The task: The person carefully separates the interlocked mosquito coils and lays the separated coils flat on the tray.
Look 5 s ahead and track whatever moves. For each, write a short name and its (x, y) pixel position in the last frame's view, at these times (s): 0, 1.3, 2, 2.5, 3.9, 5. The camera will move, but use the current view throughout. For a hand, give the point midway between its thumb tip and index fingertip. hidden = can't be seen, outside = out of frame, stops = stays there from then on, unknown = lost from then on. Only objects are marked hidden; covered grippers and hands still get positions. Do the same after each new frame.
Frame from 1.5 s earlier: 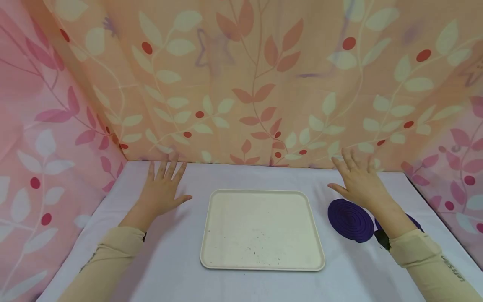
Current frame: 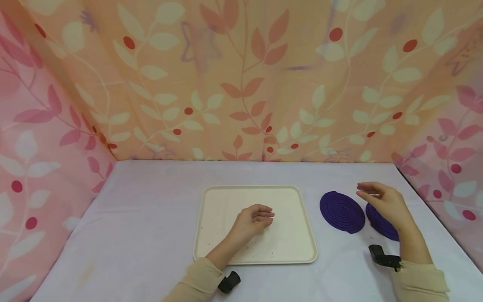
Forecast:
purple spiral mosquito coil: (343, 211) (343, 211) (349, 211) (350, 207) (309, 203) (269, 200)
purple spiral mosquito coil: (343, 211) (343, 211) (349, 211) (350, 207) (309, 203) (269, 200)
left hand: (272, 217) (331, 232) (333, 231) (333, 222) (303, 201) (262, 197)
right hand: (359, 190) (360, 201) (365, 200) (368, 195) (322, 197) (280, 195)

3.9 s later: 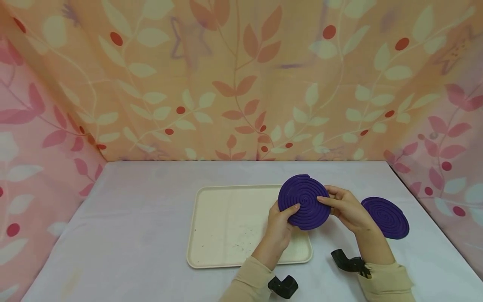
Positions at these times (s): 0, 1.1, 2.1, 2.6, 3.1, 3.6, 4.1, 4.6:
purple spiral mosquito coil: (304, 202) (264, 200) (250, 192) (250, 192) (249, 192) (255, 188) stops
purple spiral mosquito coil: (304, 202) (264, 200) (250, 192) (250, 192) (249, 192) (255, 188) stops
left hand: (298, 200) (257, 197) (244, 193) (244, 192) (244, 193) (244, 196) (237, 192) (234, 190)
right hand: (317, 196) (274, 195) (260, 188) (260, 188) (261, 189) (265, 185) (273, 181) (273, 180)

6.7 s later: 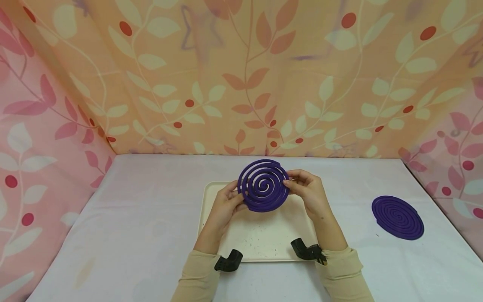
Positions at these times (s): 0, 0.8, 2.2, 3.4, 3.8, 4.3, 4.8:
purple spiral mosquito coil: (263, 185) (253, 181) (229, 195) stops
purple spiral mosquito coil: (265, 186) (265, 188) (277, 192) stops
left hand: (247, 187) (238, 184) (215, 200) (205, 192) (215, 188) (258, 196) (312, 213)
right hand: (284, 179) (283, 180) (293, 187) (298, 182) (306, 181) (334, 184) (371, 197)

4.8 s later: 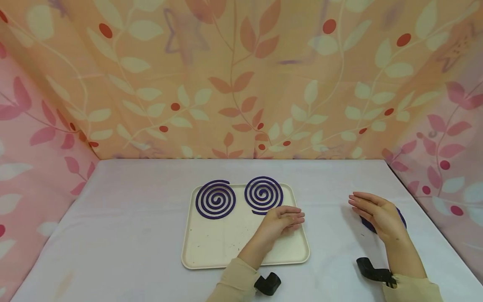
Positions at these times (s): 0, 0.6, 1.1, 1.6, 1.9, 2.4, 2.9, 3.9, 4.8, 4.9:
purple double mosquito coil disc: (383, 216) (383, 216) (383, 216) (383, 216) (383, 216) (387, 222) (384, 220) (347, 214) (299, 218) (295, 218)
left hand: (299, 215) (348, 225) (354, 218) (360, 222) (360, 223) (361, 223) (363, 225) (336, 219) (287, 222) (283, 222)
right hand: (355, 198) (399, 209) (414, 218) (418, 223) (416, 223) (413, 228) unknown

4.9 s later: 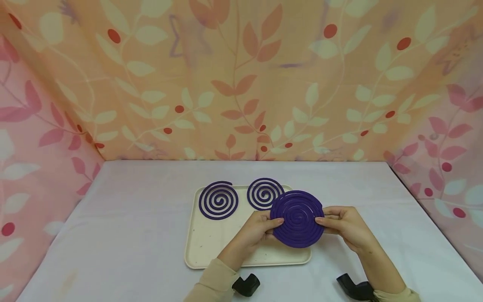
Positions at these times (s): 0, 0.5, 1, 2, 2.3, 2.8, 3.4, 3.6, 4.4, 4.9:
purple double mosquito coil disc: (297, 219) (278, 224) (264, 217) (251, 207) (250, 207) (250, 207) (249, 207) (249, 208) (255, 212) (254, 204)
left hand: (285, 223) (266, 227) (253, 220) (244, 213) (242, 212) (242, 212) (242, 213) (243, 214) (243, 220) (234, 208)
right hand: (314, 219) (299, 214) (285, 209) (262, 201) (256, 205) (255, 206) (255, 206) (255, 207) (270, 196) (274, 196)

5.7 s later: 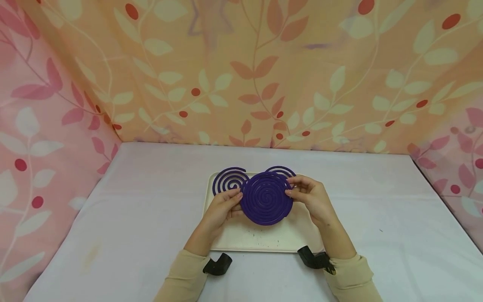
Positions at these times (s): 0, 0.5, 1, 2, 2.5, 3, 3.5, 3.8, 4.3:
purple double mosquito coil disc: (267, 198) (265, 199) (265, 205) (267, 194) (266, 194) (266, 198) (271, 207) stops
left hand: (244, 195) (242, 195) (243, 198) (247, 200) (246, 200) (246, 203) stops

